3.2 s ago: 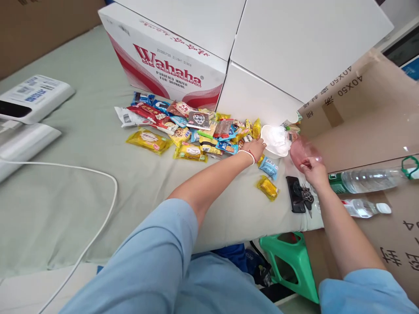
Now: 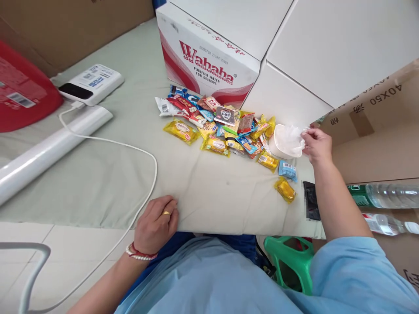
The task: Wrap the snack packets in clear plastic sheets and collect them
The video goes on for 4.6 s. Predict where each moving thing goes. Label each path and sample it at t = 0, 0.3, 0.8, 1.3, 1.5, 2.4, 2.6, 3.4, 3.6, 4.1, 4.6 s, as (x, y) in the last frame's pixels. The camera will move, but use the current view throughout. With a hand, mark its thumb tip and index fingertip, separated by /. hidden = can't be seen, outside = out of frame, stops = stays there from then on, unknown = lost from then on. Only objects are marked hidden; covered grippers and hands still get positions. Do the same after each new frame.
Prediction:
clear plastic sheet: (295, 139) (290, 145) (212, 196) (212, 197) (213, 199) (224, 204) (233, 203) (224, 209) (224, 210) (242, 216) (225, 199)
left hand: (174, 208)/(181, 203) (179, 210)/(186, 206) (210, 203)/(205, 205) (197, 203)/(198, 203) (198, 203)/(199, 205) (200, 208)/(195, 205) (212, 216)/(209, 219) (192, 207)/(184, 208) (207, 200)/(198, 183) (229, 259)/(230, 243) (193, 226)/(186, 227)
right hand: (301, 131)/(300, 133) (297, 155)/(295, 154) (221, 213)/(219, 212) (230, 200)/(231, 200) (230, 210)/(235, 191) (247, 201)/(248, 200) (252, 211)/(250, 208) (258, 196)/(260, 196) (256, 195)/(257, 195) (266, 193)/(268, 193) (258, 173)/(260, 173)

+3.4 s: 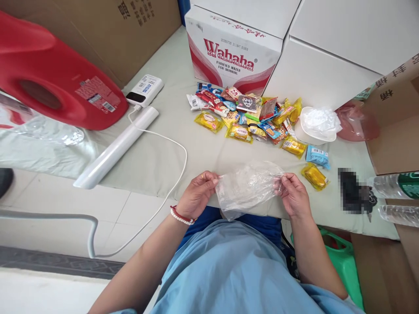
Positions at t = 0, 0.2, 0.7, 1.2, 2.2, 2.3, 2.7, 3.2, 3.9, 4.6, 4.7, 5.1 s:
clear plastic sheet: (248, 188) (248, 191) (266, 197) (249, 180) (253, 180) (254, 181) (244, 178) (251, 179) (241, 184) (245, 179) stops
pale yellow snack packet: hidden hidden hidden hidden hidden hidden hidden hidden hidden hidden (267, 128) (272, 105)
left hand: (220, 180)/(214, 183) (232, 176)/(224, 164) (254, 227)/(254, 218) (222, 196)/(216, 198) (218, 190)/(216, 186) (233, 190)/(225, 181) (214, 176)/(207, 180) (216, 178)/(204, 183) (210, 207)/(212, 207) (226, 169)/(227, 156) (226, 169)/(227, 156) unknown
right hand: (282, 177)/(284, 178) (279, 175)/(280, 177) (291, 174)/(293, 176) (281, 155)/(284, 156) (240, 190)/(243, 192) (241, 192)/(244, 194) (275, 185)/(277, 186) (289, 185)/(289, 172) (269, 165)/(270, 167) (273, 143)/(272, 133) (262, 137)/(258, 125) (277, 114)/(279, 111)

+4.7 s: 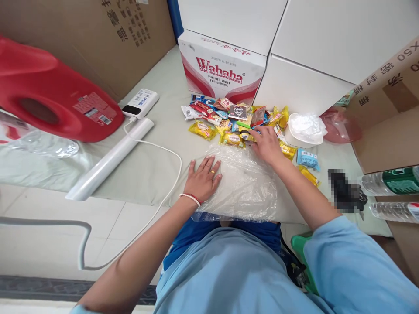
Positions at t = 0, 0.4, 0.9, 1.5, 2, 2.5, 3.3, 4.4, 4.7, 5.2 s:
clear plastic sheet: (239, 183) (239, 183) (239, 183) (239, 183) (239, 183) (239, 183) (239, 183) (239, 183) (236, 181) (233, 170)
pale yellow snack packet: (254, 133) (257, 113) (219, 168) (218, 171) (218, 171) (218, 171) (218, 171) hidden hidden hidden
brown snack packet: hidden hidden (263, 140) (265, 141) (242, 164) (237, 177) stops
right hand: (253, 143)/(249, 132) (266, 120)/(267, 118) (239, 174)/(235, 170) (271, 144)/(264, 135) (243, 169)/(241, 165) (241, 187)/(238, 168) (238, 186)/(232, 167) (258, 222)/(251, 203) (267, 194)/(260, 194) (260, 170)/(263, 175)

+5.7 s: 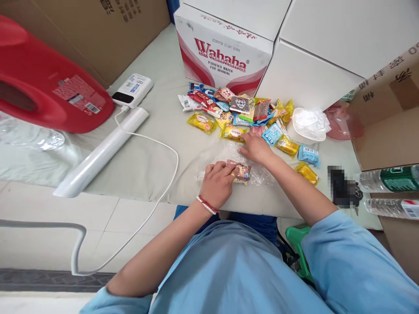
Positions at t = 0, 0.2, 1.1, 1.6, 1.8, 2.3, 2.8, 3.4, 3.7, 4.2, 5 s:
clear plastic sheet: (238, 168) (238, 169) (236, 170) (234, 172) (233, 171) (235, 173) (246, 172) (250, 174) (234, 173) stops
left hand: (232, 175)/(242, 170) (233, 175)/(241, 171) (234, 175)/(241, 171) (224, 174)/(225, 171) (219, 171)/(210, 158) (218, 167)/(212, 169) (240, 179)/(247, 174) (247, 181)/(251, 177) (221, 170)/(227, 166) (227, 180)/(230, 177) (205, 166)/(206, 168)
right hand: (240, 149)/(240, 138) (240, 151)/(241, 146) (241, 166)/(235, 163) (242, 177)/(233, 165) (242, 178)/(232, 169) (238, 184)/(226, 178) (248, 195)/(239, 189) (259, 169)/(259, 171) (243, 169)/(237, 166) (243, 170)/(239, 167) (262, 182)/(261, 179)

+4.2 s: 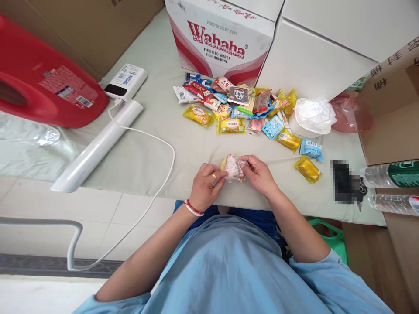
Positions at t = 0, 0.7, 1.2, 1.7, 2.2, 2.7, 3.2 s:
clear plastic sheet: (234, 167) (234, 170) (224, 160) (241, 170) (245, 170) (249, 174) (232, 165)
left hand: (223, 176)/(227, 172) (201, 161)/(202, 163) (210, 159)/(203, 157) (205, 156)/(207, 161) (234, 166)/(238, 163) (243, 179)/(247, 171) (232, 178)/(236, 176)
right hand: (241, 165)/(236, 161) (260, 177)/(259, 173) (227, 169)/(232, 152) (210, 175)/(205, 170) (240, 183)/(231, 176) (265, 175)/(267, 175) (235, 160)/(233, 160)

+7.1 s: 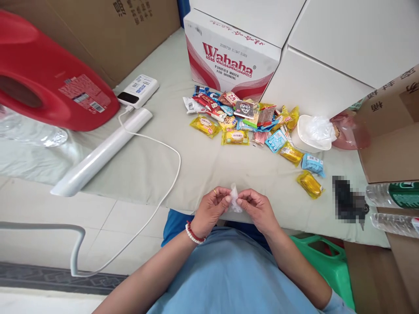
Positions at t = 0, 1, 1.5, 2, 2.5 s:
clear plastic sheet: (235, 199) (229, 189) (225, 191) (225, 189) (240, 187)
left hand: (235, 197)/(232, 197) (222, 191)/(216, 192) (212, 195)/(205, 195) (222, 190)/(216, 191) (233, 193)/(228, 191)
right hand: (236, 200)/(236, 201) (245, 192)/(244, 187) (250, 179)/(246, 174) (229, 183)/(229, 184) (240, 184)/(242, 186)

